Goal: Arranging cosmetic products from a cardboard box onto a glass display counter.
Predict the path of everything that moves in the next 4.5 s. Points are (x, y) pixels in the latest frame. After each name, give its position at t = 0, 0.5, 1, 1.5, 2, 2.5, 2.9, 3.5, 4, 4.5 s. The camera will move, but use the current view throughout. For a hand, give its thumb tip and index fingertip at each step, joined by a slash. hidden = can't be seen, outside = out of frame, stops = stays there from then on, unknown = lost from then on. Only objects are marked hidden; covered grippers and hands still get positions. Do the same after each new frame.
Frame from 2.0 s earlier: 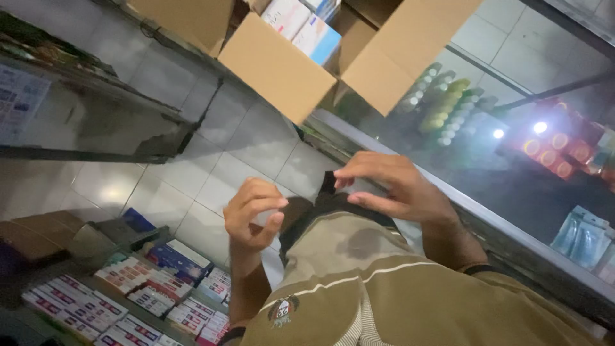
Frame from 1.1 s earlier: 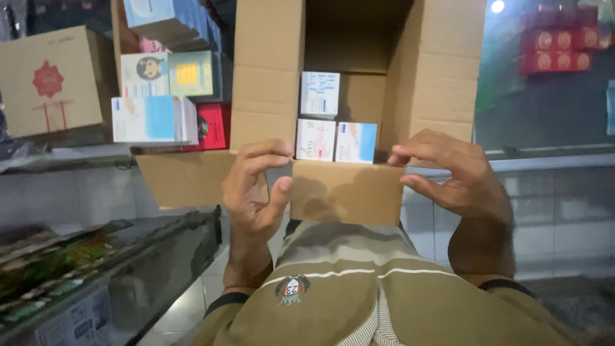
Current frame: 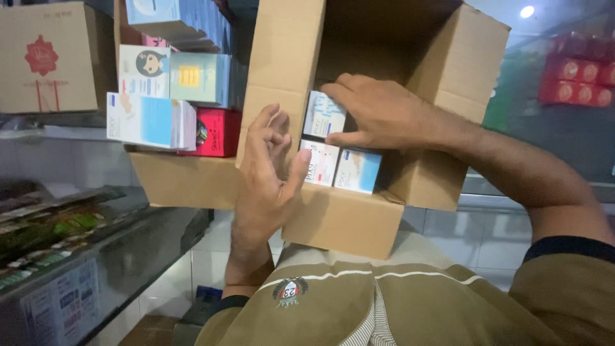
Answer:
white box with blue pattern: (325, 114) (326, 112) (343, 77) (330, 108) (360, 76) (357, 112) (351, 125) hidden hidden hidden
white and blue Pixy box: hidden hidden (324, 116) (324, 116) (324, 116) (324, 116) (324, 116) (323, 117) (322, 117) (341, 119)
left hand: (309, 152)/(285, 138) (297, 140)/(281, 130) (296, 141)/(279, 111) (299, 140)/(284, 106) (289, 138)/(283, 105) (293, 146)/(281, 110) (301, 147)/(297, 116) (301, 151)/(299, 113) (305, 151)/(299, 113) (341, 161)/(311, 105)
right hand: (318, 142)/(325, 92) (324, 140)/(328, 91) (341, 104)/(346, 60) (329, 133)/(332, 87) (350, 102)/(376, 70) (358, 136)/(371, 98) (344, 125)/(352, 100) (311, 114)/(336, 95) (310, 119)/(331, 98) (347, 108)/(353, 112)

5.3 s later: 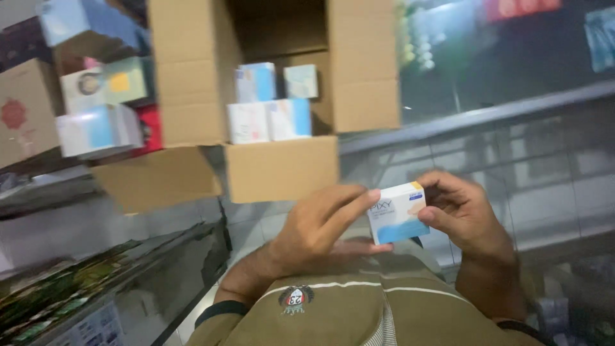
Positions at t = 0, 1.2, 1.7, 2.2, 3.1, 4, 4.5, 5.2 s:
white and blue Pixy box: (398, 212) (585, 115) (552, 36) (542, 23) (544, 23) (552, 17) stops
left hand: (385, 245)/(379, 193) (558, 130)/(561, 106) (540, 53)/(535, 29) (526, 43)/(525, 17) (546, 33)/(526, 17) (552, 31)/(529, 17) outside/(592, 112) outside
right hand: (418, 211)/(410, 190) (584, 128)/(593, 102) (553, 53)/(553, 23) (548, 36)/(548, 13) (553, 35)/(551, 11) (561, 40)/(570, 6) outside/(598, 112) outside

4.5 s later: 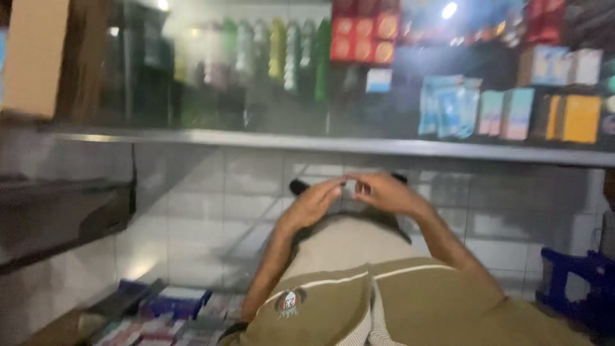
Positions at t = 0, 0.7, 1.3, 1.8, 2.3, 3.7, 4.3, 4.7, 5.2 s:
white and blue Pixy box: hidden hidden hidden outside outside outside (2, 77) outside outside
left hand: (338, 190)/(343, 184) (210, 221)/(224, 195) outside/(17, 211) outside outside outside outside outside outside
right hand: (354, 198)/(350, 185) (219, 227)/(201, 220) (51, 210)/(41, 199) outside outside (11, 91)/(26, 72) (20, 96)/(26, 65) outside outside

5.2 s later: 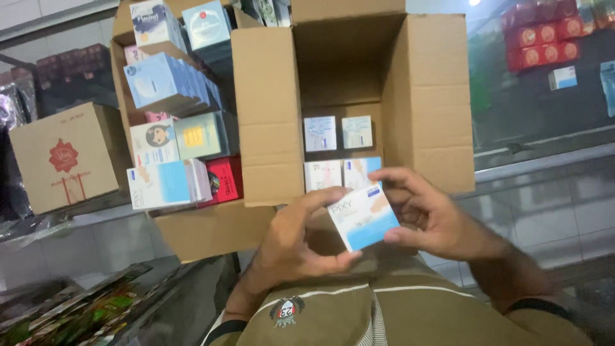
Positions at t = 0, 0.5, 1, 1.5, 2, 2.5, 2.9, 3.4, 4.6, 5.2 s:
white and blue Pixy box: (364, 216) (357, 278) (507, 304) outside outside (609, 134) (558, 106) (572, 94) (573, 92) (564, 91)
left hand: (357, 254)/(336, 193) (343, 311)/(339, 258) (489, 328)/(495, 291) (608, 302)/outside outside (597, 144)/(595, 121) (542, 123)/(535, 103) (569, 105)/(558, 87) (559, 90)/(549, 83) (556, 89)/(547, 82)
right hand: (385, 239)/(370, 179) (372, 308)/(374, 240) (497, 326)/(504, 266) (609, 309)/outside outside (601, 147)/(607, 123) (568, 117)/(572, 92) (569, 105)/(574, 82) (575, 101)/(579, 81) (570, 86)/(565, 81)

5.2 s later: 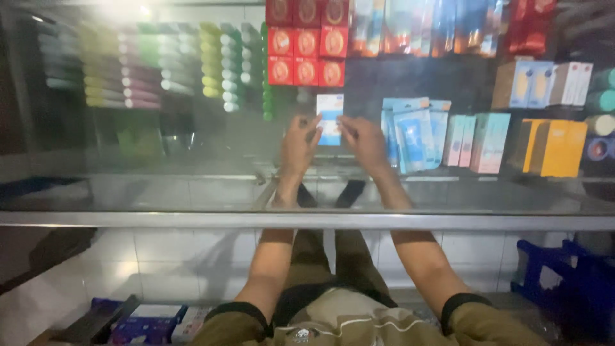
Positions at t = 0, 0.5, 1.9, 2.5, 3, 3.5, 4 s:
white and blue Pixy box: (329, 133) (329, 131) (324, 146) stops
left hand: (320, 128)/(321, 115) (322, 124)/(320, 113) (321, 160)/(319, 156) (310, 249)/(312, 246) outside/(158, 339) outside outside
right hand: (340, 127)/(339, 119) (338, 125)/(339, 115) (344, 158)/(346, 150) (318, 267)/(312, 259) (172, 343)/(167, 339) outside outside

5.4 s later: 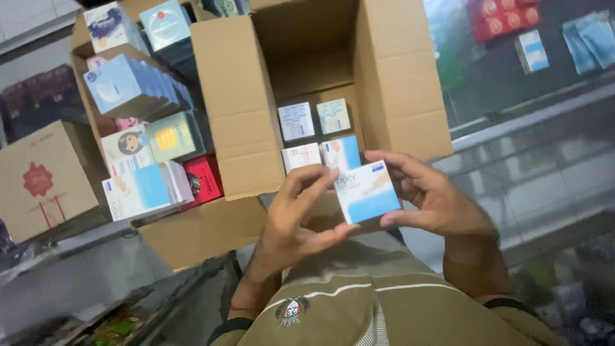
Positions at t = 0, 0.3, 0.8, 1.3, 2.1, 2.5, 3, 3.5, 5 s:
white and blue Pixy box: (367, 192) (399, 216) (536, 214) (600, 155) (569, 33) (541, 23) (540, 22) (537, 21) (567, 2)
left hand: (353, 225)/(333, 170) (386, 253)/(379, 196) (537, 238)/(561, 195) (594, 168)/(610, 134) (582, 42)/(556, 38) (536, 27)/(519, 30) (538, 25)/(524, 27) (540, 19)/(522, 26) (598, 87)/(579, 108)
right hand: (383, 227)/(369, 156) (411, 249)/(402, 181) (539, 242)/(540, 188) (613, 172)/outside (576, 43)/(589, 13) (550, 33)/(556, 1) (547, 34)/(551, 2) (541, 32)/(536, 7) (592, 89)/(592, 91)

